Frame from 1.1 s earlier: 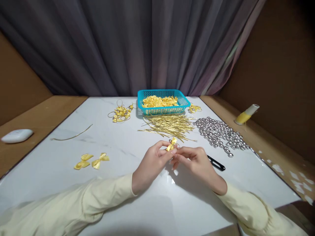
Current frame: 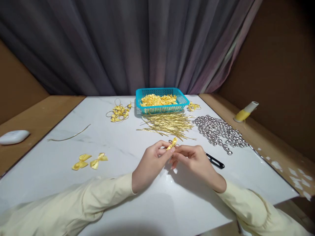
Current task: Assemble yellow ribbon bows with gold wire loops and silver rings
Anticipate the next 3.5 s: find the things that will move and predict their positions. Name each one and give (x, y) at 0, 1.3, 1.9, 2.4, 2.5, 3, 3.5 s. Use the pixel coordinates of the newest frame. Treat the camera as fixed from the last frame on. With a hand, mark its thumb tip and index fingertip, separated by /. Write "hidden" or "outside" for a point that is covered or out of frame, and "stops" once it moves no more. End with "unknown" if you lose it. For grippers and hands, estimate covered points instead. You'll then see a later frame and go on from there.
yellow ribbon bow with gold wire loop and silver bead: (172, 144) (173, 145) (171, 147) (170, 148) (171, 150) (173, 151) (172, 146)
left hand: (176, 149)/(176, 152) (170, 150)/(173, 152) (170, 151)/(172, 155) (168, 152)/(168, 160) (168, 154)/(169, 161) (172, 156)/(175, 160) (171, 150)/(172, 155)
right hand: (174, 155)/(170, 161) (182, 157)/(176, 145) (177, 150)/(177, 151) (177, 155)/(175, 159) (175, 155)/(173, 160) (177, 147)/(178, 150) (178, 155)/(183, 160)

